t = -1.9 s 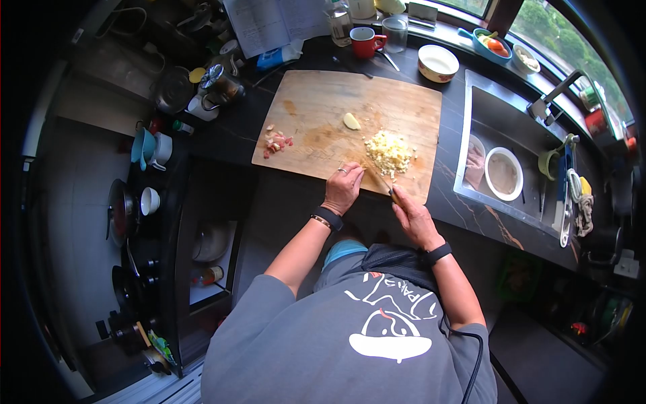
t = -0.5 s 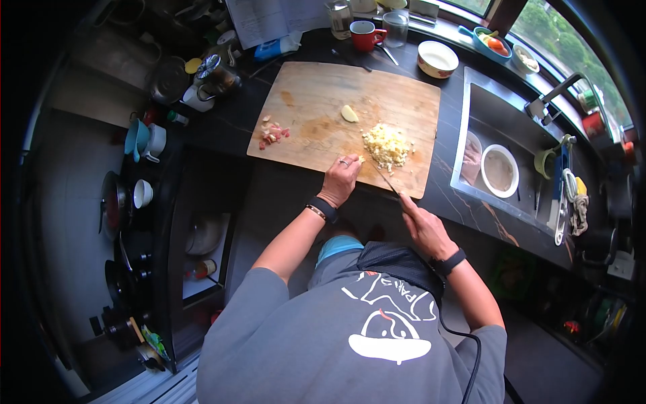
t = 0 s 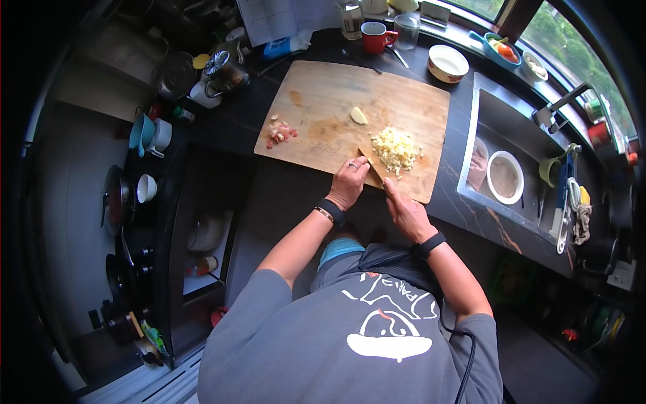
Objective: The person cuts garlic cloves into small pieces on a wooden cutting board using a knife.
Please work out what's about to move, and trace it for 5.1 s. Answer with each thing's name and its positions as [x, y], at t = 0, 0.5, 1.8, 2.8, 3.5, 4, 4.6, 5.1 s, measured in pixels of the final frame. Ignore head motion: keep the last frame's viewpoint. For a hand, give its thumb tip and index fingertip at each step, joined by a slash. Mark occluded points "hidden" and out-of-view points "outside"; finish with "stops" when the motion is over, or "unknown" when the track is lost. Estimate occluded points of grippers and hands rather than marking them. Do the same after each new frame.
kitchen knife with wooden handle: [376, 170] [397, 185] [382, 181] [383, 181] [387, 187] [377, 179] [391, 175] [378, 182]
right hand: [389, 202]/[388, 178] [412, 220]/[410, 195] [396, 211]/[394, 186] [397, 211]/[394, 187] [404, 219]/[401, 195] [391, 210]/[389, 185] [402, 211]/[401, 186] [393, 213]/[391, 188]

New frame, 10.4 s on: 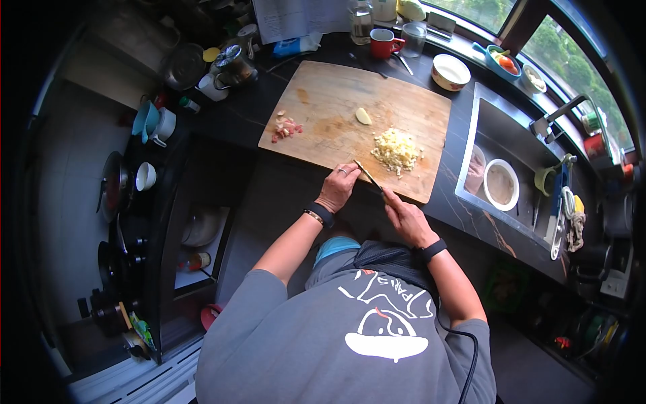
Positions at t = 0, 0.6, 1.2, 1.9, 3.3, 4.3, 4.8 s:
kitchen knife with wooden handle: [373, 181] [375, 174] [408, 174] [412, 191] [402, 177] [389, 161] [385, 166]
peeled garlic clove: [363, 116] [363, 116] [363, 116] [368, 119] [362, 116] [375, 154] [375, 156]
left hand: [353, 176]/[358, 170] [359, 176]/[361, 171] [411, 166]/[393, 129] [363, 122]/[371, 113] [362, 125]/[357, 114] [373, 153]/[372, 155] [374, 155]/[370, 157]
right hand: [388, 209]/[385, 187] [387, 200]/[386, 180] [415, 191]/[418, 175] [419, 209]/[422, 195] [407, 195]/[411, 181] [397, 188]/[398, 169] [394, 199]/[395, 177]

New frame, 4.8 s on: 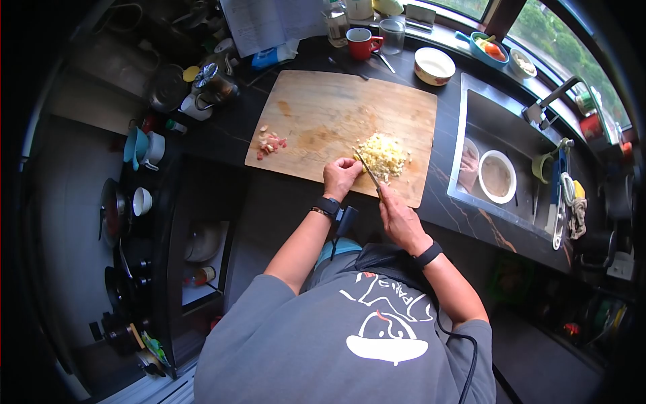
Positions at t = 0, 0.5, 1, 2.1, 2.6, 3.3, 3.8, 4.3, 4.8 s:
kitchen knife with wooden handle: [371, 175] [364, 169] [367, 173] [368, 175] [372, 172] [377, 176] [375, 178] [369, 179] [379, 189]
peeled garlic clove: [361, 165] [358, 163] [348, 163] [348, 163] [328, 138] [358, 175] [361, 171] [360, 171] [356, 169]
left hand: [360, 163]/[357, 165] [361, 163]/[359, 166] [335, 149]/[328, 140] [360, 145]/[359, 144] [324, 138]/[326, 140] [353, 182]/[353, 174] [358, 183]/[363, 176] stops
right hand: [382, 208]/[383, 185] [376, 200]/[375, 178] [381, 208]/[379, 184] [383, 207]/[380, 184] [383, 203]/[383, 180] [390, 208]/[389, 186] [388, 209]/[386, 187] [381, 207]/[380, 186] [395, 222]/[393, 197]

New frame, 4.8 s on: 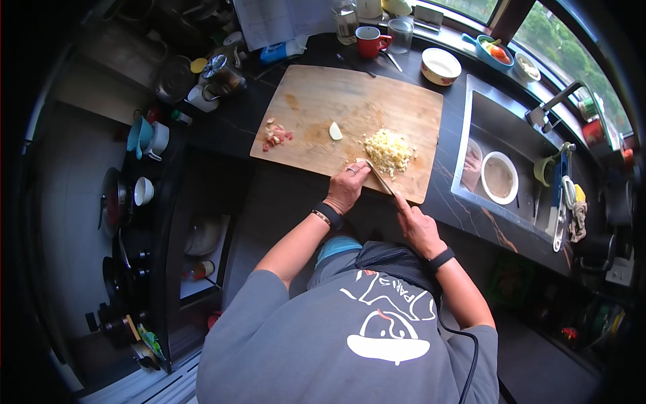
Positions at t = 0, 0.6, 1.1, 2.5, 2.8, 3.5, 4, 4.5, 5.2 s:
kitchen knife with wooden handle: [385, 184] [375, 175] [391, 196] [382, 182] [368, 170] [388, 189] [368, 171] [393, 193] [372, 175]
right hand: [399, 216]/[398, 192] [387, 206]/[386, 182] [407, 229]/[405, 204] [394, 211]/[392, 188] [382, 201]/[379, 178] [404, 223]/[402, 198] [383, 202]/[381, 179] [408, 227]/[407, 201] [390, 205]/[386, 181]

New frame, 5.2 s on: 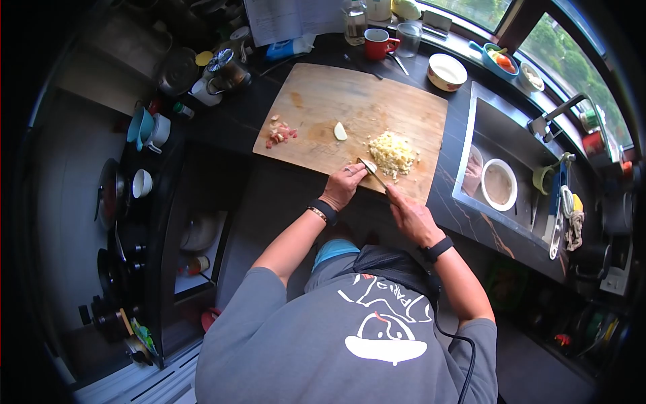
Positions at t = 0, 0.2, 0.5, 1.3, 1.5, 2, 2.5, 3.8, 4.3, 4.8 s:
kitchen knife with wooden handle: [376, 177] [370, 172] [391, 197] [400, 182] [387, 178] [381, 172] [382, 170] [372, 167] [386, 183] [372, 169]
left hand: [357, 176]/[366, 169] [357, 176]/[365, 170] [359, 176]/[366, 172] [372, 172]/[374, 166] [367, 168]/[364, 160] [364, 172]/[364, 167] stops
right hand: [392, 207]/[389, 184] [386, 202]/[384, 179] [408, 230]/[406, 207] [410, 214]/[413, 192] [399, 209]/[400, 186] [393, 203]/[393, 180] [394, 203]/[392, 179] [384, 200]/[382, 178] [396, 211]/[396, 188] [383, 201]/[382, 178]

